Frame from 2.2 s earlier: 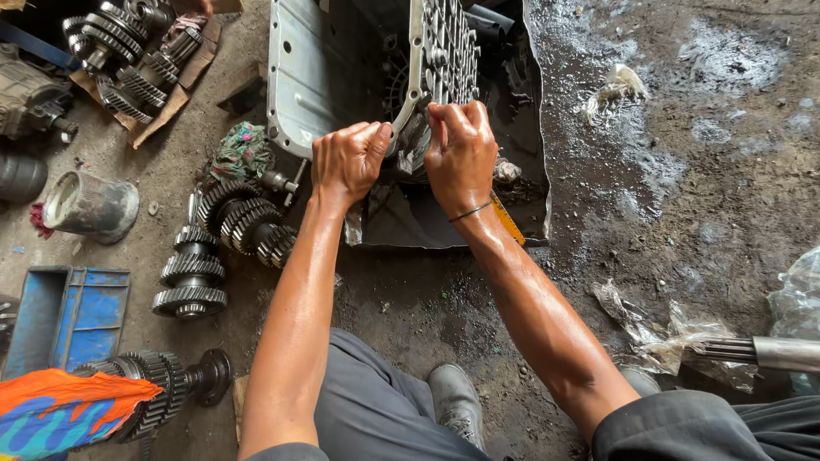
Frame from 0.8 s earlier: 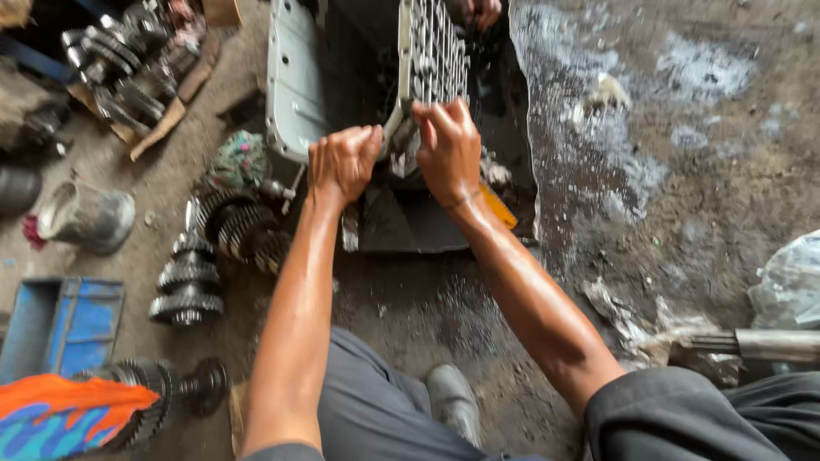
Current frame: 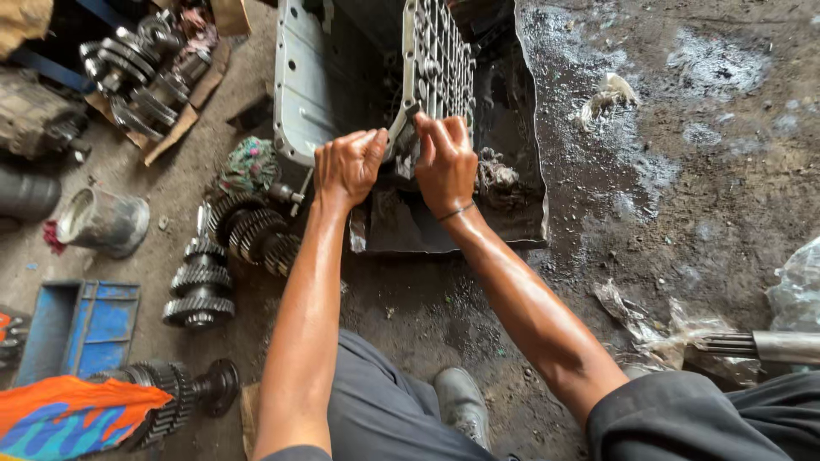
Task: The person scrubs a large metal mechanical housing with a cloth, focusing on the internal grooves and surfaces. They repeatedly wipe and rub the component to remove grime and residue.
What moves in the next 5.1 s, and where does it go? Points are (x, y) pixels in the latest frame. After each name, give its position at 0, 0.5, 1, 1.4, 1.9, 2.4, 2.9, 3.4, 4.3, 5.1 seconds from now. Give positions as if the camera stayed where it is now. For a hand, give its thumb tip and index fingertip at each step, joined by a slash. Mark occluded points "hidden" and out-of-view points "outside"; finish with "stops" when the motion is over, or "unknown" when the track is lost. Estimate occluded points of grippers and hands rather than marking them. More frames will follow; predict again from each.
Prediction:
orange hacksaw blade: hidden hidden hidden hidden (526, 127) (500, 180) (521, 166) (507, 160) hidden (531, 128)
large metal gearbox housing: (374, 77) (372, 74) (363, 77) (361, 76) (350, 78) (345, 76) (343, 85) (341, 91) (362, 97) (390, 141)
right hand: (427, 121)/(420, 109) (431, 128)/(434, 108) (438, 143)/(444, 112) (427, 118)/(435, 113) (441, 104)/(435, 101) (429, 139)/(419, 132) (438, 116)/(430, 108) (437, 111)/(431, 108) (425, 117)/(423, 122) (456, 128)/(453, 129)

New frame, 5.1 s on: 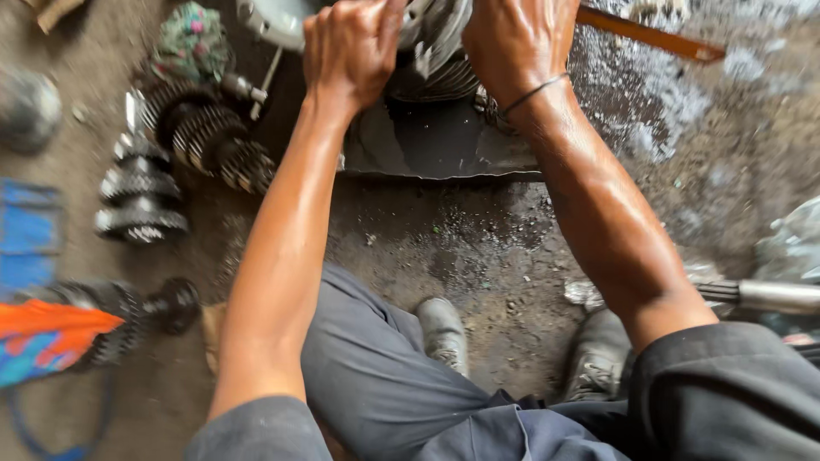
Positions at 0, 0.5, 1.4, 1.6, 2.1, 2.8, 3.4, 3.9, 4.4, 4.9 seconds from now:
orange hacksaw blade: (589, 17) (558, 48) (493, 116) (481, 129) hidden hidden hidden hidden hidden hidden
large metal gearbox housing: (397, 19) (381, 25) outside outside outside outside outside outside outside outside
left hand: (394, 1)/(384, 38) outside/(386, 11) outside/(393, 29) outside/(398, 25) outside/(399, 29) outside/(389, 32) outside/(384, 40) outside/(398, 31) stops
right hand: (489, 8)/(485, 8) outside outside outside outside outside outside outside outside outside

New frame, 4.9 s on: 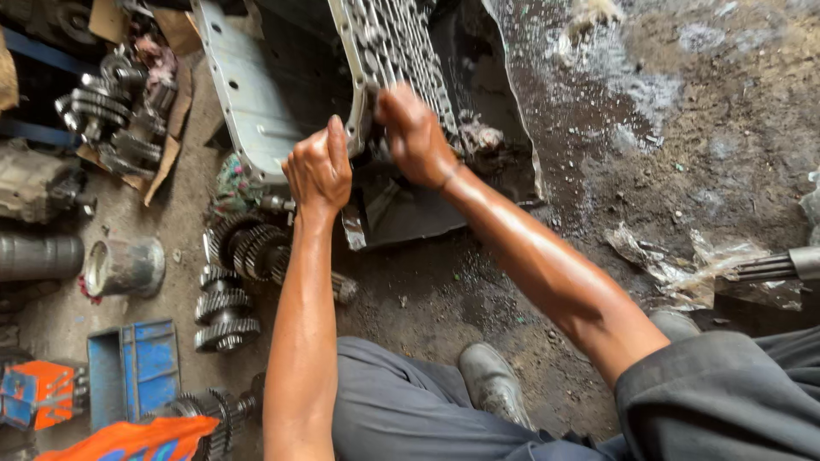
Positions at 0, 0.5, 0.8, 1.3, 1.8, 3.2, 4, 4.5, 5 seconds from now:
orange hacksaw blade: hidden hidden hidden (452, 198) (457, 180) (479, 102) (487, 89) (481, 98) (479, 114)
large metal gearbox housing: (320, 74) (321, 79) (329, 75) (326, 83) (326, 71) (302, 80) (300, 100) stops
left hand: (336, 120)/(343, 154) (327, 122)/(335, 155) (330, 123)/(337, 153) (329, 123)/(341, 149) (333, 116)/(340, 146) (332, 113)/(344, 144) (334, 112)/(351, 137) (329, 114)/(347, 141) (329, 113)/(348, 133)
right hand: (383, 108)/(386, 105) (389, 118)/(391, 120) (383, 125)/(384, 122) (388, 134)/(382, 127) (393, 133)/(387, 118) (388, 84)/(393, 84) (406, 90)/(399, 87) (403, 99)/(388, 93) (395, 101)/(391, 103)

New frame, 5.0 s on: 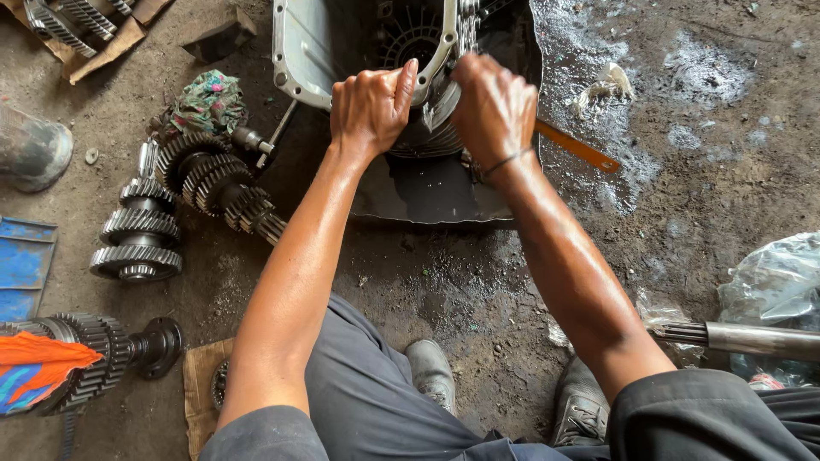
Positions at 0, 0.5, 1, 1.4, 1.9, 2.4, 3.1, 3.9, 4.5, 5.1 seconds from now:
orange hacksaw blade: (539, 127) (526, 137) (528, 134) (536, 143) (546, 156) (539, 133) (531, 147) (530, 136) stops
large metal gearbox housing: (378, 33) (375, 36) (374, 40) (373, 40) (393, 53) (387, 65) (376, 60) (375, 44) (376, 32) (383, 33)
right hand: (470, 83)/(464, 84) (469, 88)/(460, 77) (465, 95)/(454, 83) (460, 100)/(460, 102) (441, 96)/(449, 105) (463, 109)/(460, 106) (464, 114)/(455, 110) (463, 108)/(452, 109) (455, 111)/(443, 110) (459, 106)/(447, 103)

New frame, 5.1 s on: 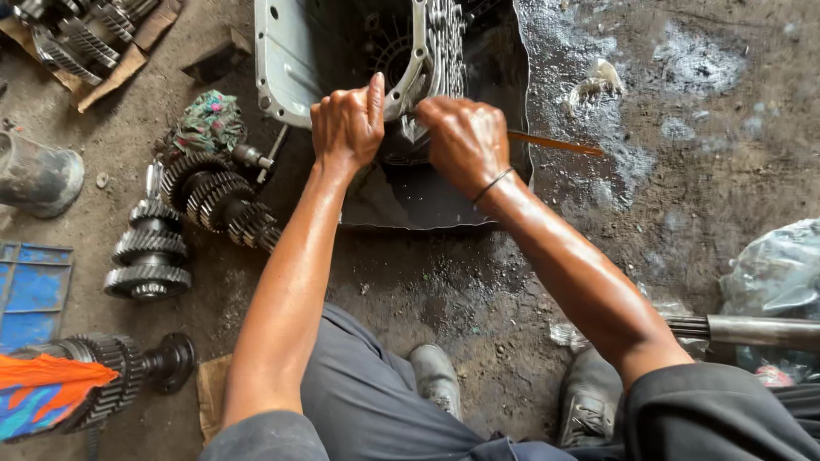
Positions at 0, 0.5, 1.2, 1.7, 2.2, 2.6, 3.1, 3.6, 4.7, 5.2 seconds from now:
orange hacksaw blade: (514, 136) (505, 140) (495, 150) (539, 179) (514, 192) (519, 196) (525, 200) (524, 189) (532, 173) (586, 118)
large metal gearbox housing: (359, 44) (366, 48) (369, 7) outside outside (372, 3) (353, 57) (346, 76) (347, 79) (370, 84)
dirty gray rag: hidden (513, 145) (513, 145) (513, 145) (491, 141) (479, 175) (459, 182) (457, 187) (471, 195) (471, 195)
left hand: (377, 72)/(374, 107) (380, 75)/(374, 112) (382, 69)/(376, 105) (385, 68)/(381, 92) (393, 66)/(388, 101) (394, 74)/(390, 101) (376, 72)/(375, 99) (377, 73)/(377, 104) stops
right hand: (437, 110)/(425, 107) (441, 117)/(427, 106) (431, 129)/(423, 127) (468, 140)/(475, 146) (472, 177)/(471, 168) (484, 154)/(488, 148) (480, 191)/(478, 184) (475, 193)/(472, 179) (481, 158)/(478, 160) (498, 127)/(502, 128)

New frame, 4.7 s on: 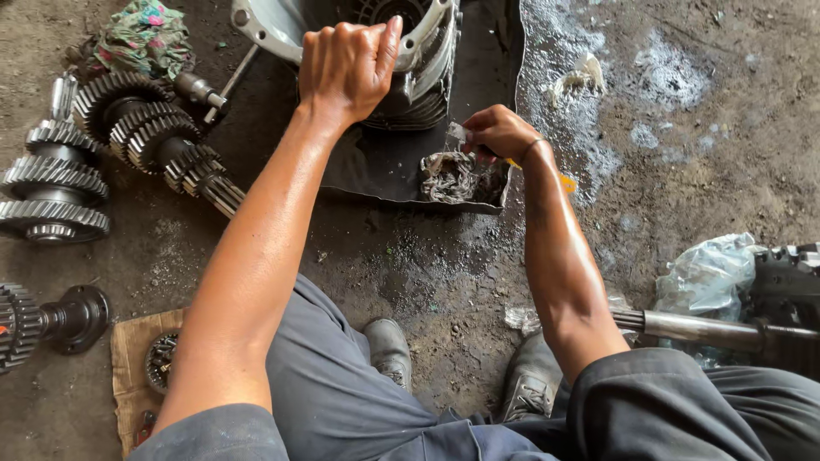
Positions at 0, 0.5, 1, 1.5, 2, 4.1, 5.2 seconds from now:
orange hacksaw blade: (515, 161) (564, 117) (485, 171) (506, 174) (519, 169) (381, 212) (370, 171)
large metal gearbox housing: (352, 15) (376, 28) (378, 43) outside outside hidden outside
dirty gray rag: (455, 178) (455, 178) (439, 173) (450, 178) (454, 172) (454, 172) (460, 133)
left hand: (395, 16)/(375, 62) (391, 16)/(378, 58) (392, 23)/(384, 47) (394, 17)/(377, 65) (392, 21)/(376, 68) unknown
right hand: (468, 137)/(463, 139) (491, 107)/(494, 109) (451, 169)/(457, 172) (458, 173)/(466, 171) (444, 143)/(460, 138) (394, 151)/(393, 149) (445, 163)/(439, 137)

